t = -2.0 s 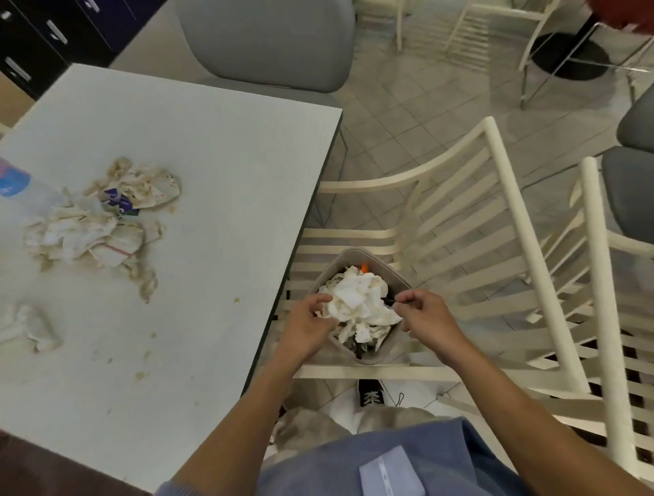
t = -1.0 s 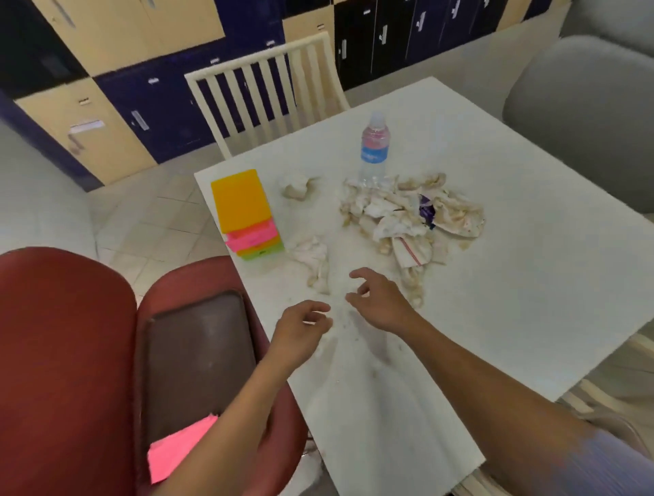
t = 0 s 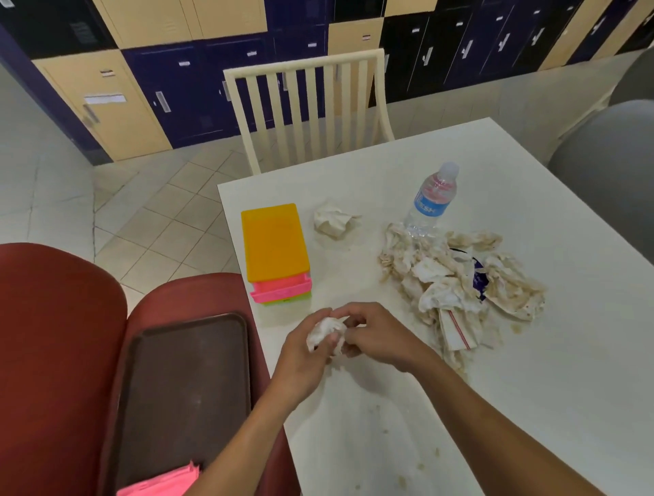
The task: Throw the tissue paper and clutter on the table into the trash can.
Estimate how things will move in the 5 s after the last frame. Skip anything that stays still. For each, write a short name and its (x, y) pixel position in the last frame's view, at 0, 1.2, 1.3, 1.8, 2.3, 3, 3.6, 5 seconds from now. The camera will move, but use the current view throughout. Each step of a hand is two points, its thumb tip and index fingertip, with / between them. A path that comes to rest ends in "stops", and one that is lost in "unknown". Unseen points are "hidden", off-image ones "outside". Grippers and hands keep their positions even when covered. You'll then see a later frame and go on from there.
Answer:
crumpled white tissue: (327, 333) (346, 341) (366, 364) outside outside hidden hidden hidden
small crumpled white tissue: (334, 220) (382, 277) (420, 306) outside outside hidden hidden hidden
twisted stained tissue: (457, 363) (457, 363) (457, 363) (457, 363) (457, 363) (457, 363) (457, 363) (463, 390)
folded white napkin: (457, 329) (457, 329) (457, 329) (457, 329) (457, 329) (457, 329) (457, 329) (529, 392)
left hand: (341, 330)/(337, 309) (344, 337)/(349, 347) (372, 371)/(372, 377) outside outside outside (422, 407)/(430, 403) (488, 419)/(486, 399)
right hand: (346, 336)/(325, 324) (383, 291)/(388, 276) (434, 331)/(439, 315) outside outside outside (460, 393)/(447, 387) (555, 427)/(537, 408)

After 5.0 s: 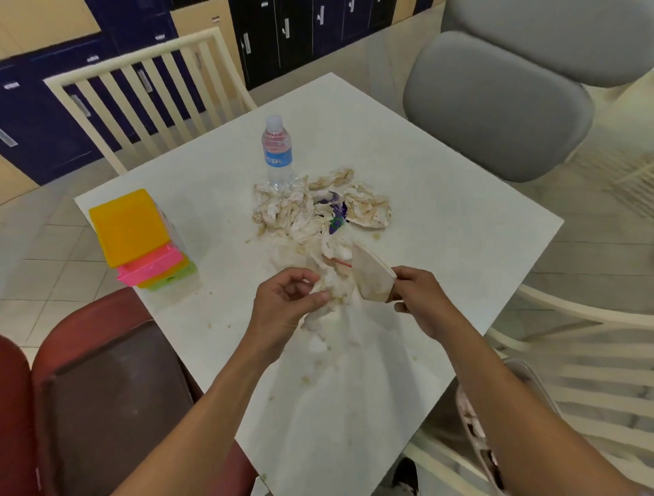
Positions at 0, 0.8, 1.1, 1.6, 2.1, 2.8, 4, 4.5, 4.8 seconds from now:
twisted stained tissue: (329, 291) (501, 389) (532, 411) (465, 400) hidden hidden hidden hidden hidden
folded white napkin: (372, 273) (553, 424) (545, 451) (578, 479) (594, 479) (594, 479) (594, 479) (594, 479) hidden
thin flat white tissue sheet: hidden (327, 283) (327, 283) (327, 283) (327, 283) (327, 283) (481, 336) (568, 402) (569, 417)
white tissue wad: hidden (363, 265) (363, 265) (363, 265) (363, 265) (363, 265) (533, 380) (530, 424) hidden
left hand: (328, 298)/(319, 283) (542, 409)/(554, 390) (585, 439)/(596, 426) (500, 433)/(505, 409) (459, 388)/(475, 382) (326, 320)/(336, 315) (463, 343)/(459, 337) (554, 412)/(548, 410) (543, 405)/(542, 406)
right hand: (389, 289)/(374, 281) (553, 428)/(546, 413) (547, 461)/(535, 445) (567, 465)/(556, 446) (489, 411)/(479, 392) (378, 287)/(371, 265) (544, 403)/(552, 385) (549, 450)/(543, 432) (580, 456)/(576, 436)

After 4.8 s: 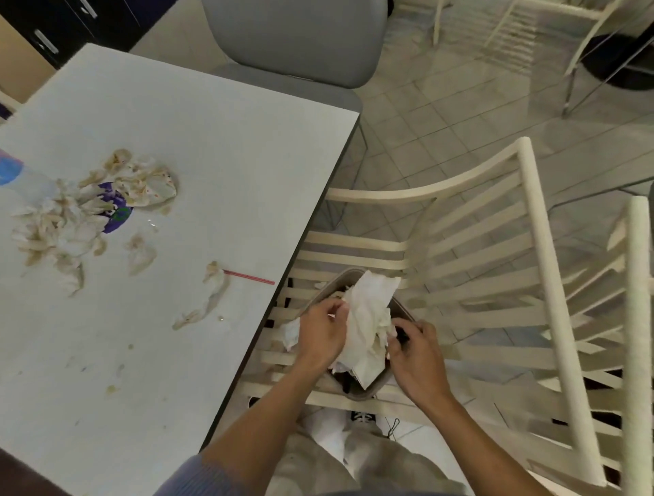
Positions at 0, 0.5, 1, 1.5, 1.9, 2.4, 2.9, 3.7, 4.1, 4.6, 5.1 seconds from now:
thin red straw: (248, 276) (248, 276) (248, 276) (250, 278) (241, 270) (296, 270) (355, 325) (348, 322) hidden hidden hidden
thin flat white tissue sheet: (370, 307) (365, 309) (358, 308) (359, 297) stops
long stained tissue strip: (209, 294) (209, 294) (209, 294) (209, 294) (205, 273) (231, 285) (322, 309) (318, 319) hidden hidden hidden
left hand: (345, 306)/(349, 307) (300, 325)/(303, 316) (320, 336)/(331, 328) (233, 303)/(240, 297) (203, 301)/(219, 277) (229, 290)/(231, 286) (324, 311)/(325, 306) (317, 317)/(316, 305) (204, 286)/(208, 280) (44, 291)/(50, 285) (58, 284)/(50, 256)
right hand: (390, 336)/(390, 318) (363, 335)/(369, 306) (352, 335)/(347, 321) (270, 287)/(266, 281) (266, 274)/(266, 273) (328, 301)/(318, 303) (380, 333)/(376, 335) (353, 309)/(350, 305) (222, 284)/(221, 280) (108, 264)/(107, 244) (125, 267)/(125, 264)

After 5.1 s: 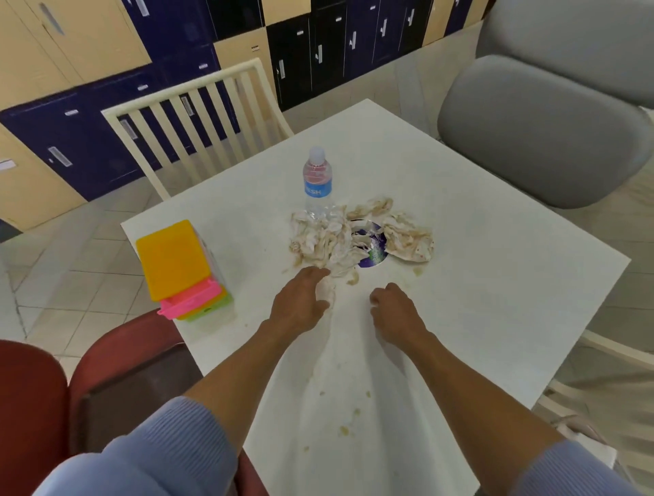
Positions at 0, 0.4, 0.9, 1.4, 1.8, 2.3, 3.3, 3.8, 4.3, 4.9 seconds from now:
small stained tissue scrap: (391, 306) (390, 309) (536, 387) outside hidden hidden hidden hidden hidden hidden
small white tissue scrap: (330, 297) (328, 298) (472, 355) (614, 482) (601, 495) hidden hidden hidden hidden hidden
dotted paper piece: (413, 245) (413, 245) (413, 245) (413, 245) (413, 245) (413, 245) (407, 248) (400, 252) (412, 273) (559, 400)
crumpled stained tissue: hidden hidden hidden hidden hidden (397, 228) (397, 228) (390, 236) (383, 240) (483, 357)
left hand: (327, 300)/(327, 271) (335, 298)/(334, 289) (486, 359)/(481, 348) (624, 493)/(622, 483) outside (596, 457)/(591, 452) (364, 265)/(367, 261) (389, 245)/(390, 228) (390, 242)/(388, 230) (496, 348)/(492, 343)
right hand: (381, 310)/(374, 304) (390, 310)/(380, 311) (535, 384)/(535, 384) outside outside (632, 467)/(610, 451) (411, 261)/(416, 237) (419, 254)/(403, 236) (427, 283)/(428, 259) (586, 435)/(586, 407)

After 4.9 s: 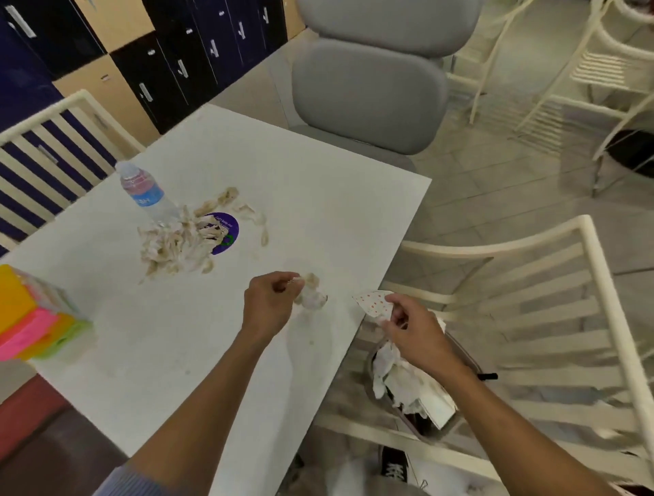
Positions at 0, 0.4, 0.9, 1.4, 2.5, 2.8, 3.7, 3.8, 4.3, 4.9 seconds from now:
dotted paper piece: (375, 305) (440, 361) (440, 358) hidden hidden hidden hidden hidden hidden hidden
crumpled stained tissue: (311, 292) (411, 339) (407, 354) hidden hidden hidden hidden hidden hidden hidden
brown-stained tissue twist: (221, 199) (221, 199) (221, 199) (221, 199) (221, 199) (221, 199) (215, 205) (214, 211) (240, 212) (441, 347)
torn white tissue: hidden hidden hidden hidden (193, 256) (193, 256) (187, 249) (186, 250) (208, 266) (381, 336)
left hand: (300, 281)/(300, 278) (407, 329)/(410, 327) (419, 364)/(412, 350) (433, 362)/(402, 331) (191, 289)/(187, 278) (176, 277)/(174, 263) (165, 239)/(161, 247) (165, 241)/(160, 250) (205, 256)/(201, 263) (394, 335)/(381, 330)
right hand: (383, 321)/(383, 301) (450, 382)/(452, 360) (454, 373)/(455, 350) (436, 342)/(432, 322) (256, 234)/(256, 211) (255, 226)/(249, 220) (220, 207)/(223, 195) (223, 208)/(225, 205) (250, 225)/(255, 223) (443, 359)/(439, 363)

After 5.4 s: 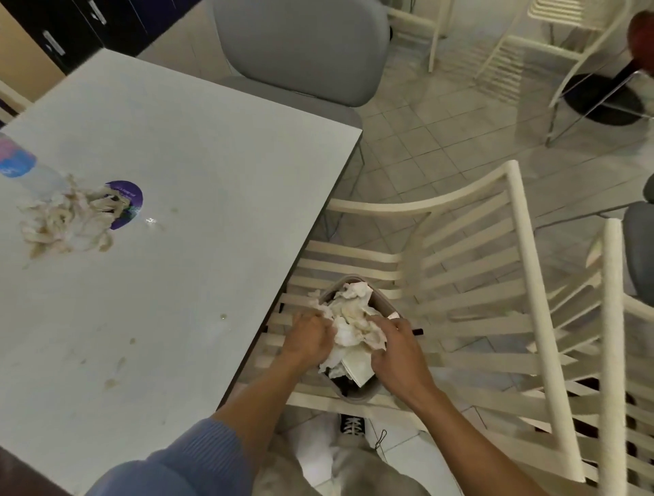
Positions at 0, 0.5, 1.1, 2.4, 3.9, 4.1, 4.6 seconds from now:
small white tissue piece: hidden hidden (52, 236) outside (324, 313) (331, 317) hidden
soiled tissue clump: hidden hidden (7, 212) outside (377, 321) (380, 319) hidden
left hand: (333, 326)/(333, 329) (283, 293)/(287, 290) (77, 284)/(84, 281) (4, 279)/outside (316, 323)/(319, 324) (329, 338)/(333, 338) (325, 317)/(327, 318)
right hand: (378, 352)/(371, 313) (301, 305)/(292, 279) (113, 255)/(109, 236) (21, 236)/(23, 210) (383, 324)/(380, 309) (381, 328)/(377, 312) (361, 316)/(354, 307)

